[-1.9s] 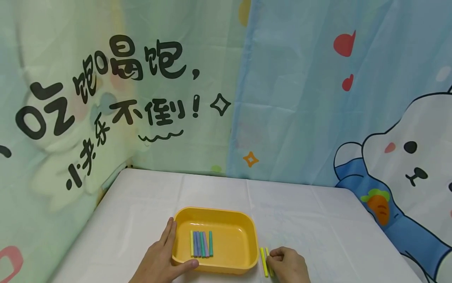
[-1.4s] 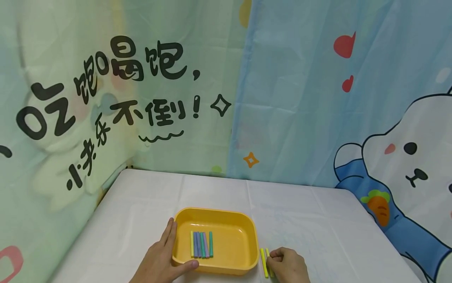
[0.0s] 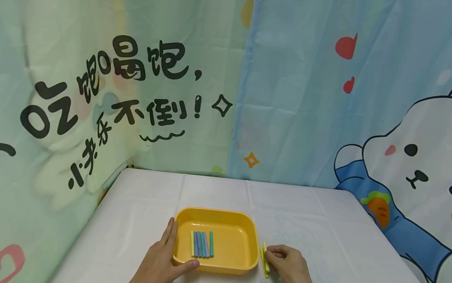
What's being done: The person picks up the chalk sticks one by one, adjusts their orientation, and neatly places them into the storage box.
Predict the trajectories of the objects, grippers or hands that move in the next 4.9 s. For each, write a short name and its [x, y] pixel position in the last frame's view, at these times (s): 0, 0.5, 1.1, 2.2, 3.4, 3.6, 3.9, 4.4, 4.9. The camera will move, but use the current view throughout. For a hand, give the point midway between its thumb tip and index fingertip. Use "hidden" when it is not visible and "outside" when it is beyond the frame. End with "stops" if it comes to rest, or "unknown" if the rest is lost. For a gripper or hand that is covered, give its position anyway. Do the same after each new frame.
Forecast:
pale yellow chalk stick: [266, 256] [263, 253] [261, 246] [245, 232] [221, 236] [219, 238] stops
right hand: [277, 244] [273, 240] [272, 233] [259, 222] [236, 227] [235, 229] [233, 230] [232, 228] [237, 225]

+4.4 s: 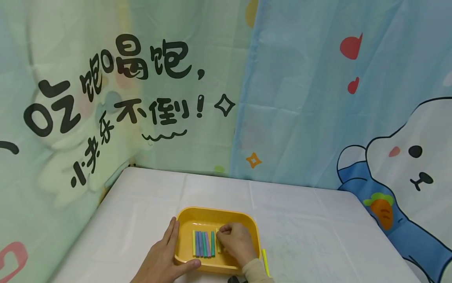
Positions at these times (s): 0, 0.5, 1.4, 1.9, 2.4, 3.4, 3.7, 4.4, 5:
bright yellow chalk stick: [266, 263] [266, 263] [266, 263] [266, 263] [266, 264] [267, 263] [267, 263] [266, 260] [266, 247]
right hand: [234, 228] [238, 226] [268, 224] [279, 236] [278, 248] [278, 253] [278, 253] [277, 247] [277, 235]

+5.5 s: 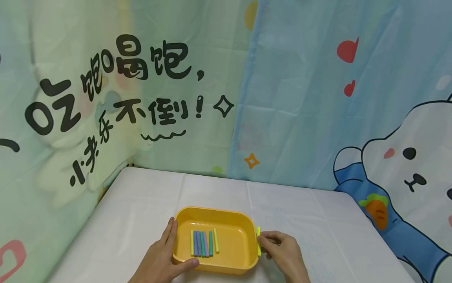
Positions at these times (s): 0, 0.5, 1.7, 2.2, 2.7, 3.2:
bright yellow chalk stick: [258, 241] [253, 237] [228, 233] [222, 239] stops
right hand: [272, 229] [267, 226] [242, 223] [237, 230] [234, 232] unknown

